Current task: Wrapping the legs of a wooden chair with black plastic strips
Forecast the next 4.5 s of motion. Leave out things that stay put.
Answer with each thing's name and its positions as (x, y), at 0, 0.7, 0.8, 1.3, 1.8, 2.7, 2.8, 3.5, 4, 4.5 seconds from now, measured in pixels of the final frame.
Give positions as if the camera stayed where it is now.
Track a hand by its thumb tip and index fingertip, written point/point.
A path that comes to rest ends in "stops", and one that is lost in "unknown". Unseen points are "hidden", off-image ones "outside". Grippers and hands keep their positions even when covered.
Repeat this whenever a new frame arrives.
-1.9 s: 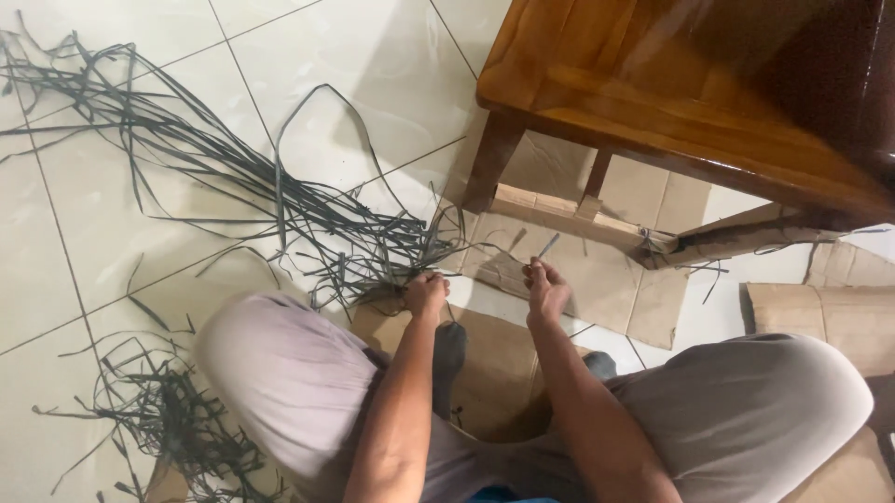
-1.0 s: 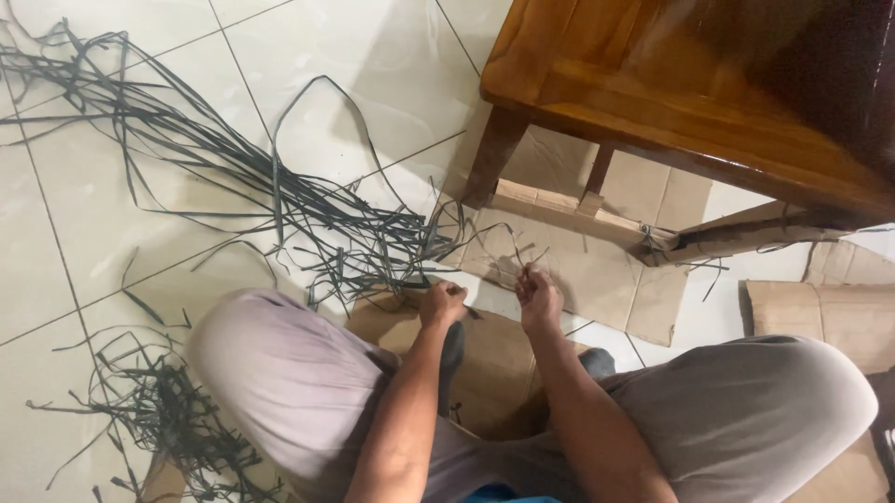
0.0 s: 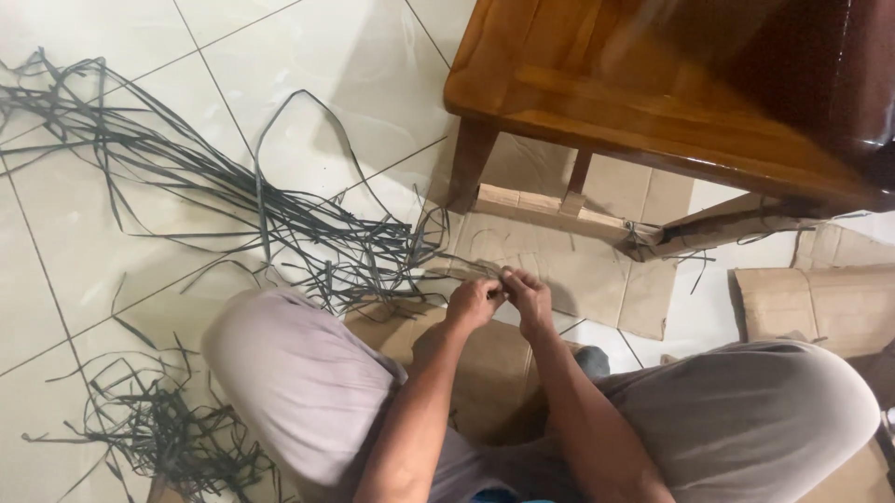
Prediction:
long black plastic strip: (499, 286) (524, 282) (527, 285) (523, 289) (434, 249) hidden hidden hidden hidden hidden
short black plastic strip: hidden hidden hidden hidden hidden hidden hidden (372, 303) (448, 293) (438, 292)
left hand: (501, 298)/(502, 297) (508, 300)/(505, 299) (509, 306)/(506, 306) (488, 297)/(489, 294) (374, 261)/(377, 259) (335, 300)/(332, 302) (348, 297)/(340, 299) (359, 298)/(330, 306) (452, 288)/(449, 288) (383, 311)/(375, 307)
right hand: (503, 272)/(504, 275) (544, 251)/(537, 249) (552, 248)/(546, 246) (577, 250)/(575, 252) (487, 276)/(487, 275) (450, 315)/(461, 307) (460, 319)/(467, 318) (456, 314)/(452, 298) (455, 294)/(462, 300) (460, 295)/(462, 289)

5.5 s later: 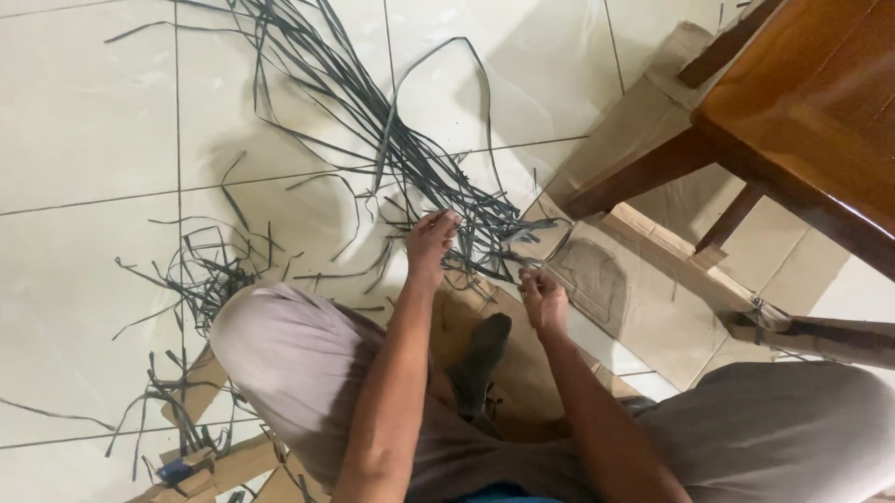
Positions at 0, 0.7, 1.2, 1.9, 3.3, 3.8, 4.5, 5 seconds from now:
short black plastic strip: (520, 277) (490, 294) (483, 299) (529, 273) (674, 295) (642, 282) (622, 266) (619, 256)
left hand: (451, 213)/(450, 213) (400, 270)/(385, 265) (401, 259)/(400, 251) (533, 242)/(524, 236) (655, 298)/(653, 286) (630, 238)/(642, 224) (636, 241)/(643, 225) (638, 242)/(641, 226)
right hand: (524, 277)/(520, 277) (498, 277)/(509, 264) (492, 277)/(496, 269) (548, 261)/(540, 273) (701, 315)/(687, 314) (656, 302)/(648, 307) (634, 253)/(635, 250) (631, 246)/(638, 247)

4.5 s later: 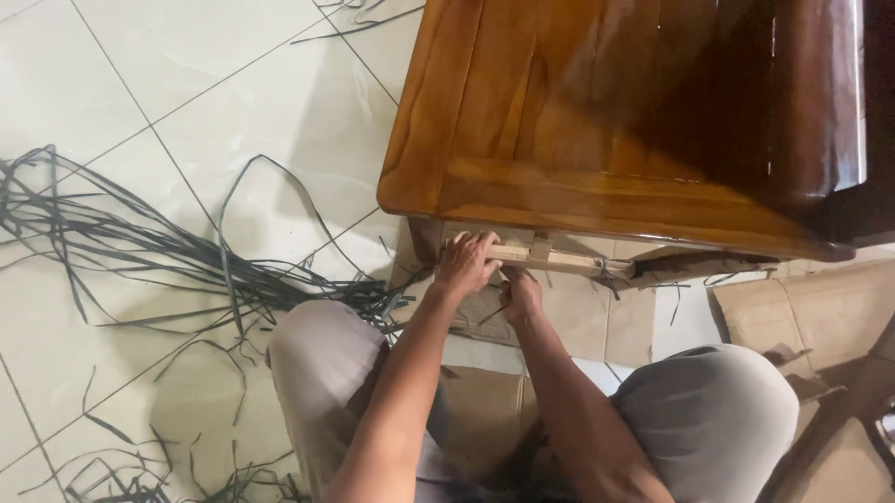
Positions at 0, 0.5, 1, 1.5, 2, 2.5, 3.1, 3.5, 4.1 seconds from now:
short black plastic strip: (502, 282) (491, 279) (489, 278) (493, 270) (494, 260) (499, 251) (510, 248) stops
left hand: (496, 262)/(494, 246) (498, 262)/(494, 246) (504, 241)/(491, 244) (502, 238)/(489, 238) (504, 243)/(498, 242) (503, 252)/(502, 248) (505, 252)/(508, 249) (504, 246)/(509, 242) (503, 245)/(502, 240)
right hand: (506, 267)/(507, 263) (497, 266)/(502, 265) (491, 268)/(495, 265) (503, 276)/(495, 270) (498, 271)/(496, 267) (501, 269)/(501, 267) (512, 250)/(514, 251) (507, 256)/(501, 258) (514, 245)/(517, 252)

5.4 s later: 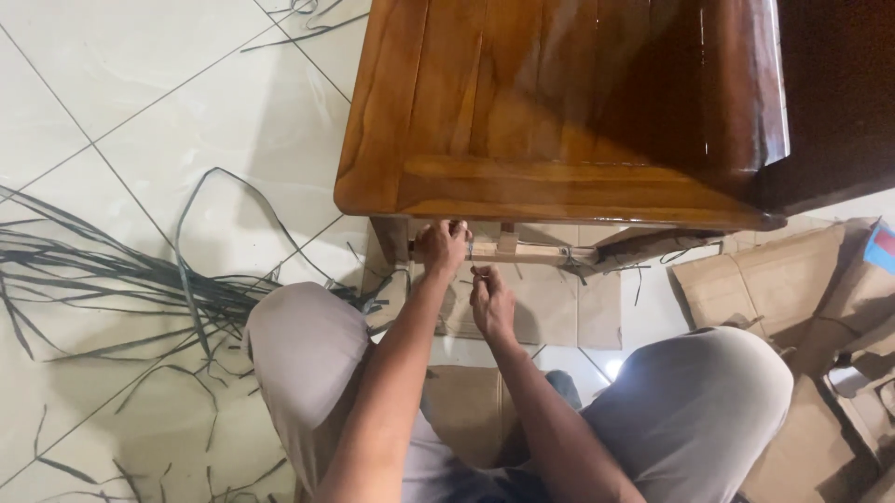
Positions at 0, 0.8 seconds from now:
left hand: (464, 226)/(458, 229) (478, 246)/(478, 244)
right hand: (479, 280)/(472, 273) (485, 257)/(480, 251)

